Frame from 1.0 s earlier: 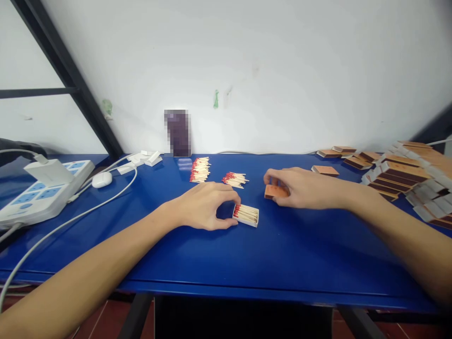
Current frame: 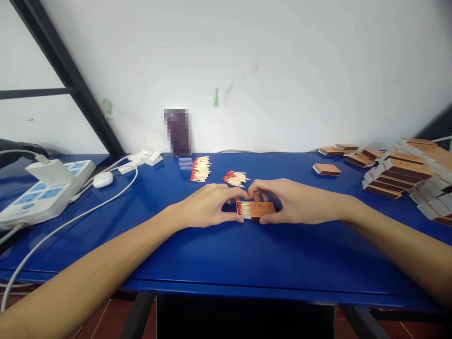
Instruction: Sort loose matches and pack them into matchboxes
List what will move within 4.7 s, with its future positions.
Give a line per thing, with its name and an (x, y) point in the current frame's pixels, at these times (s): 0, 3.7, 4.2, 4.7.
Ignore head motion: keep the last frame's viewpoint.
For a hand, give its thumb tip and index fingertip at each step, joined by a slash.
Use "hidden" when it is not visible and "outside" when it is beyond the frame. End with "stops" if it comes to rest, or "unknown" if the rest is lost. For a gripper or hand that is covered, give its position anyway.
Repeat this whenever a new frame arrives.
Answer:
orange matchbox sleeve: (262, 210) (327, 149) (312, 146) (287, 151)
left hand: (246, 224)/(248, 201) (168, 159)/(168, 160) (161, 158)/(160, 158) (144, 155)/(144, 146)
right hand: (259, 221)/(254, 205) (316, 147)/(325, 147) (298, 144)/(310, 150) unknown

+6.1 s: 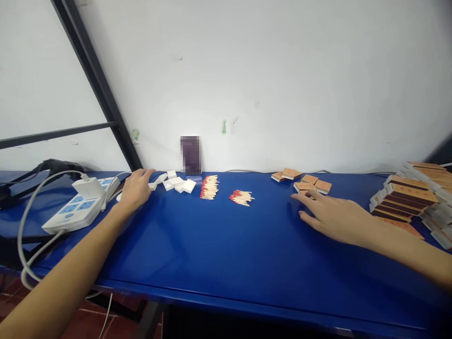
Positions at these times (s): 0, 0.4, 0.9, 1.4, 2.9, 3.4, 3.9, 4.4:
orange matchbox sleeve: (305, 193) (309, 194) (294, 192) hidden (287, 198) stops
small pile of red-tipped matches: (241, 198) (241, 198) (241, 198) (241, 198) (208, 208) (205, 204) (206, 203) (208, 203)
empty white matchbox tray: (152, 186) (157, 188) (159, 194) (161, 200) hidden (164, 199) stops
left hand: (148, 184)/(156, 171) (151, 188)/(164, 173) (176, 171)/(175, 167) (186, 179)/(183, 173) (212, 171)/(217, 170) (221, 177)/(222, 180) (223, 175)/(217, 188) (217, 174)/(221, 181)
right hand: (301, 210)/(293, 199) (300, 206)/(292, 197) (286, 206)/(279, 197) (280, 204)/(275, 200) (211, 211)/(206, 209) (208, 207)/(204, 205) (210, 206)/(206, 205) (212, 206)/(208, 205)

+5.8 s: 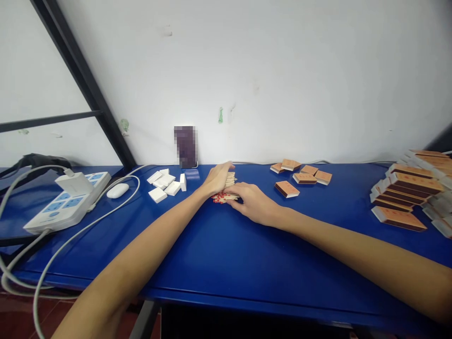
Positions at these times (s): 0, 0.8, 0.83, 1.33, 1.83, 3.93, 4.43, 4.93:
left hand: (228, 161)/(235, 168) (221, 187)/(224, 177) (221, 188)/(224, 178) (220, 192)/(222, 190) (226, 204)/(228, 202) unknown
right hand: (230, 200)/(220, 196) (237, 201)/(230, 195) (237, 201)/(231, 195) (237, 202)/(233, 202) (243, 201)/(236, 199) (236, 207)/(234, 211) (236, 207)/(233, 209) (236, 209)/(236, 213)

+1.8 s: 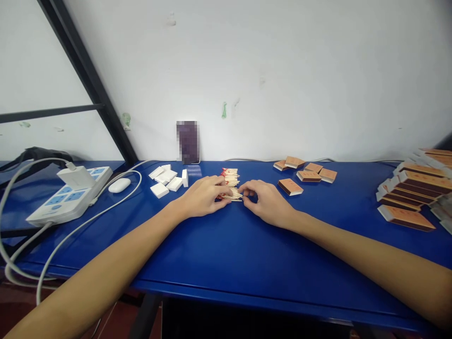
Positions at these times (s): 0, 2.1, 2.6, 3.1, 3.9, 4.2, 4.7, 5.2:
small bunch of matches: hidden hidden hidden hidden (229, 212) (230, 213) (234, 219) (235, 219)
right hand: (246, 198)/(239, 195) (239, 203)/(237, 208) (239, 204)/(236, 206) (239, 206)/(239, 210) (239, 214)/(237, 218) (238, 213)/(236, 215) (242, 217)/(243, 222) (239, 207)/(239, 211)

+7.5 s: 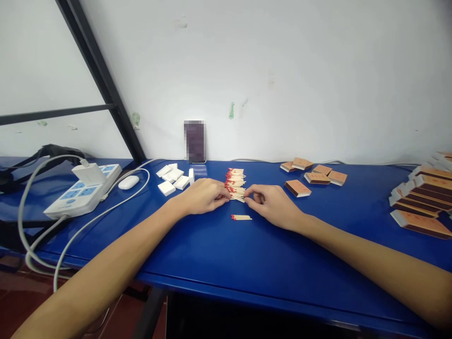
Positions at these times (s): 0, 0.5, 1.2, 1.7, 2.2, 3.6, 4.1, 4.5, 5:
left hand: (225, 199)/(229, 202) (225, 202)/(228, 205) (230, 206)/(232, 202) (233, 206)/(230, 209) (229, 198)/(228, 200) (222, 200)/(226, 199) (224, 200)/(227, 203) (224, 203)/(230, 206) (225, 207)/(231, 210)
right hand: (247, 199)/(246, 202) (245, 202)/(247, 206) (249, 200)/(251, 203) (249, 202)/(249, 205) (245, 203)/(243, 207) (249, 200)/(246, 207) (249, 204)/(245, 208) (249, 205)/(244, 208) (249, 208)/(244, 212)

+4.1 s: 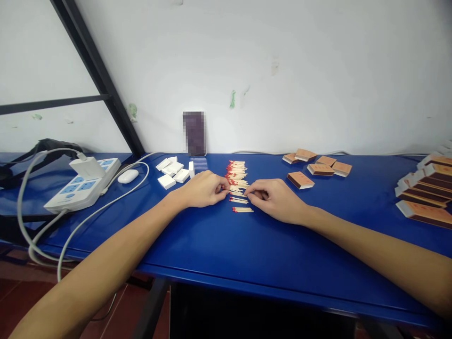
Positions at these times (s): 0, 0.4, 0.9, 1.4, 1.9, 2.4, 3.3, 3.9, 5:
left hand: (224, 193)/(227, 195) (224, 195)/(231, 199) (226, 200)/(232, 203) (226, 205)/(231, 205) (227, 206)/(230, 206) (229, 204)/(229, 207) (227, 194)/(236, 197) (222, 189)/(224, 190) (223, 190)/(225, 190)
right hand: (250, 196)/(247, 201) (250, 197)/(245, 200) (250, 201)/(245, 204) (254, 208)/(246, 203) (254, 206)/(246, 205) (252, 203)/(246, 204) (255, 198)/(247, 205) (253, 195)/(240, 197) (252, 194)/(240, 194)

